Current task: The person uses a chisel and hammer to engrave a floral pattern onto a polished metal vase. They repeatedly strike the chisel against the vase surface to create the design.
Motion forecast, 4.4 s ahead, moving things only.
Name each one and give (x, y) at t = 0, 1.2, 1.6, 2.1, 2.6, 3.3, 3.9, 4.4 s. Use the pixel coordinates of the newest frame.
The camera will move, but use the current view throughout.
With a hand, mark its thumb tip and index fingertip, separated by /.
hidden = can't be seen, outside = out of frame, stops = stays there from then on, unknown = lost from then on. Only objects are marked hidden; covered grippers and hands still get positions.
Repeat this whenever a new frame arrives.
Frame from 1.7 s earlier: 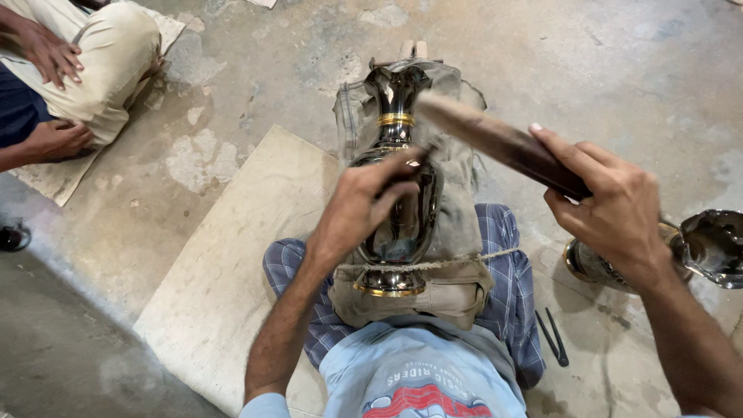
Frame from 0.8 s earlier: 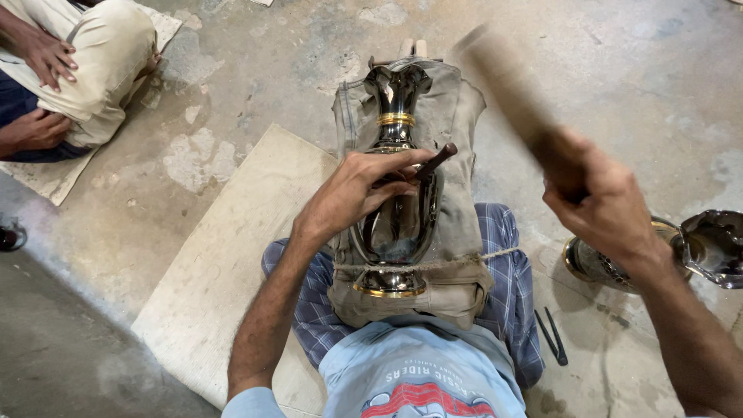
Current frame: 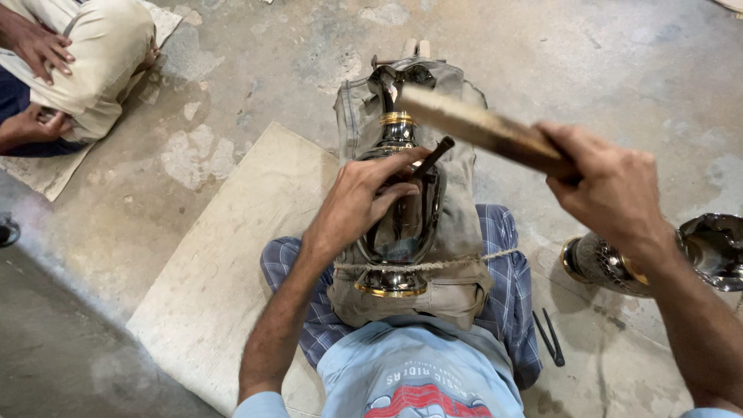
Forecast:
flat wooden mallet stick: (505, 139) (425, 99) (468, 115) (482, 123) (541, 107) (514, 119) (460, 128) (466, 106)
dark metal chisel: (431, 160) (370, 174) (369, 191) (368, 193) (361, 192) (369, 196) (369, 183) (374, 168)
left hand: (418, 193)/(430, 150) (395, 187)/(367, 161) (395, 197)/(371, 185) (394, 198)/(369, 183) (390, 193)/(365, 188) (393, 196)/(366, 183) (394, 189)/(368, 172) (395, 187)/(370, 159)
right hand: (554, 171)/(549, 135) (459, 107)/(401, 68) (438, 131)/(368, 117) (451, 140)/(398, 112) (526, 126)/(471, 95) (449, 139)/(384, 117) (457, 121)/(400, 91) (487, 92)/(433, 64)

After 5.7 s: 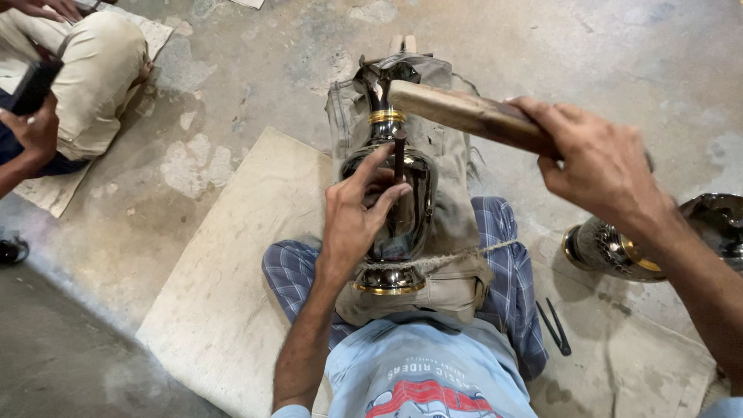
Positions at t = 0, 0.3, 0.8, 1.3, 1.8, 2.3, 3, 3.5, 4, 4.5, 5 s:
flat wooden mallet stick: (517, 128) (506, 156) (503, 101) (485, 87) (450, 107) (438, 153) (444, 122) (458, 146) (483, 135) (502, 124) (510, 132)
dark metal chisel: (399, 159) (406, 160) (409, 164) (406, 165) (378, 183) (369, 204) (369, 198) (375, 202) (375, 190) (394, 169) (425, 164)
left hand: (406, 190)/(395, 146) (407, 193)/(399, 150) (404, 194)/(405, 154) (404, 195)/(399, 156) (393, 199)/(375, 171) (389, 207)/(371, 197) (390, 203)/(372, 192) (390, 201)/(370, 193) (393, 197)/(368, 178) (404, 193)/(390, 163) (414, 196)/(420, 156)
right hand: (546, 147)/(524, 106) (525, 178)/(488, 139) (533, 143)/(524, 83) (527, 133)/(511, 73) (488, 117)/(449, 73) (461, 139)/(412, 112) (493, 126)/(441, 93) (450, 145)/(399, 123) (478, 130)/(438, 110) (518, 127)/(492, 92) (538, 168)/(536, 125)

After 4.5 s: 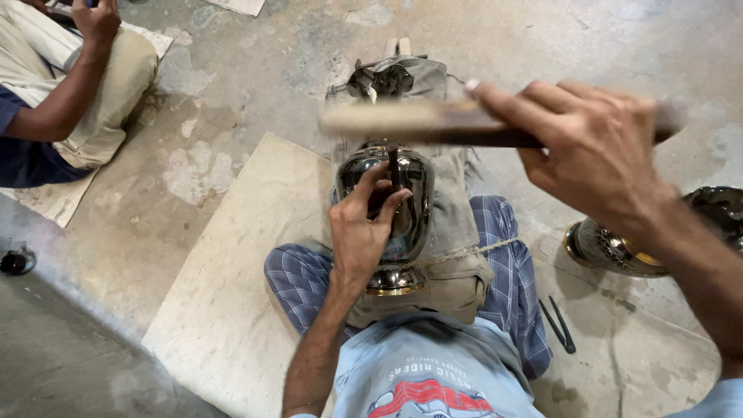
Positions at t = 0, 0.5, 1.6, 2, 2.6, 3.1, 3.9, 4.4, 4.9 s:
flat wooden mallet stick: (499, 123) (509, 131) (511, 218) (486, 217) (520, 226) (509, 214) (518, 142) (523, 122) (504, 117)
dark metal chisel: (394, 171) (424, 165) (451, 194) (438, 179) (450, 202) (448, 202) (423, 169) (392, 163) (373, 177)
left hand: (404, 194)/(389, 165) (414, 197)/(419, 157) (408, 208)/(452, 182) (411, 205)/(438, 173) (416, 212)/(451, 190) (409, 209)/(444, 194) (406, 200)/(421, 167) (399, 194)/(388, 156) (391, 195)/(370, 164)
right hand: (515, 125)/(488, 91) (538, 166)/(534, 123) (513, 246)/(522, 218) (493, 258)/(501, 209) (518, 242)/(531, 208) (516, 237)/(528, 209) (540, 171)/(546, 124) (538, 132)/(493, 106) (502, 112)/(436, 98)

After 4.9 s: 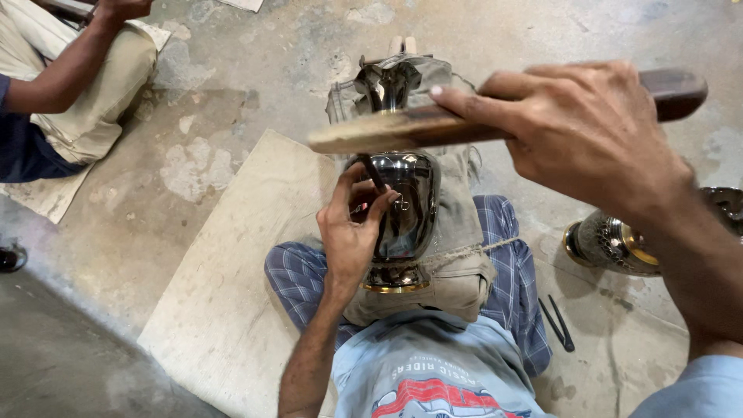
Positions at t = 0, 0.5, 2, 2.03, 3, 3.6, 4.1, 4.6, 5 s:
flat wooden mallet stick: (509, 116) (534, 127) (530, 187) (555, 186) (562, 254) (559, 187) (562, 195) (576, 175) (515, 179)
dark metal chisel: (375, 175) (382, 170) (445, 189) (446, 190) (438, 154) (452, 178) (453, 183) (449, 176) (424, 158)
left hand: (393, 194)/(372, 163) (398, 193)/(381, 163) (411, 212)/(442, 178) (412, 211)/(442, 179) (411, 179)/(436, 144) (415, 194)/(450, 171) (414, 192)/(449, 174) (410, 192)/(443, 169) (402, 183)/(423, 153)
right hand: (507, 112)/(441, 97) (541, 127)/(484, 101) (534, 205)/(543, 188) (530, 207)/(536, 192) (458, 260)/(468, 251) (506, 236)/(521, 224) (512, 226)/(526, 223) (523, 219)/(536, 210) (522, 219)/(541, 197)

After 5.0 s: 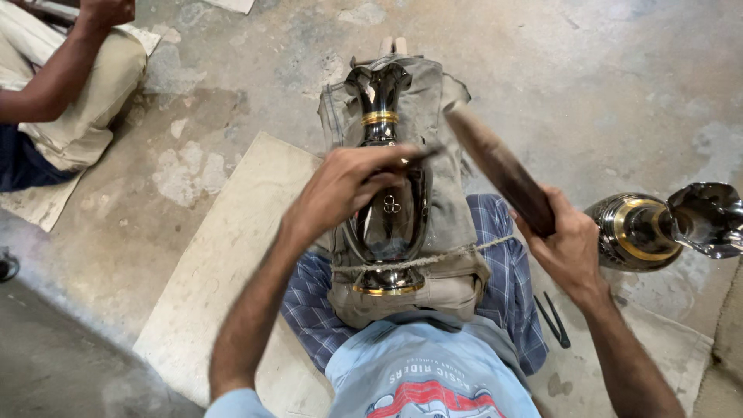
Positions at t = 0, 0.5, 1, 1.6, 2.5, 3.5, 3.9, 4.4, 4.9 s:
flat wooden mallet stick: (509, 176) (500, 160) (498, 92) (430, 81) (509, 109) (518, 121) (538, 120) (532, 154) (507, 189)
dark metal chisel: (418, 158) (355, 166) (356, 170) (368, 160) (378, 157) (405, 148) (417, 152) (433, 161) (437, 173)
left hand: (397, 183)/(416, 153) (382, 176)/(356, 159) (384, 176)/(360, 166) (390, 174)/(365, 152) (390, 179)/(373, 146) (402, 183)/(401, 139) (409, 189)/(410, 144) (414, 193)/(430, 150) (410, 201)/(438, 162)
right hand: (517, 217)/(535, 194) (520, 189)/(500, 147) (467, 90)/(408, 82) (480, 103)/(432, 38) (522, 118)/(469, 77) (537, 137)/(516, 92) (546, 159)/(547, 104) (536, 202)/(544, 144) (525, 222)/(527, 179)

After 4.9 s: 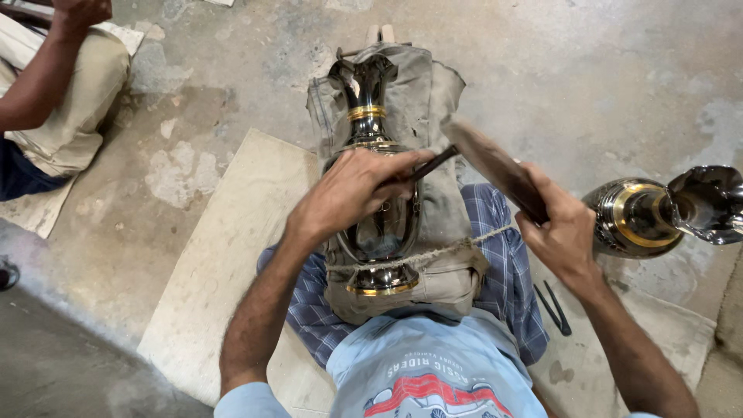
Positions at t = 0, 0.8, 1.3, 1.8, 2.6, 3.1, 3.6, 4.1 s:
flat wooden mallet stick: (505, 176) (528, 139) (508, 167) (567, 149) (496, 193) (518, 166) (497, 174) (522, 126)
dark metal chisel: (432, 164) (420, 152) (429, 159) (429, 165) (424, 160) (429, 162) (373, 146) (372, 147)
left hand: (406, 194)/(433, 153) (405, 189)/(418, 140) (404, 191)/(427, 149) (404, 196)/(429, 152) (404, 195)/(424, 148) (407, 192)/(427, 149) (385, 171)/(369, 128) (385, 172)/(366, 132)
right hand: (524, 210)/(525, 166) (536, 193)/(542, 137) (534, 195)/(534, 161) (535, 193)/(550, 180) (513, 225)/(514, 183) (541, 194)/(547, 156) (525, 206)/(514, 159) (536, 140)/(521, 102)

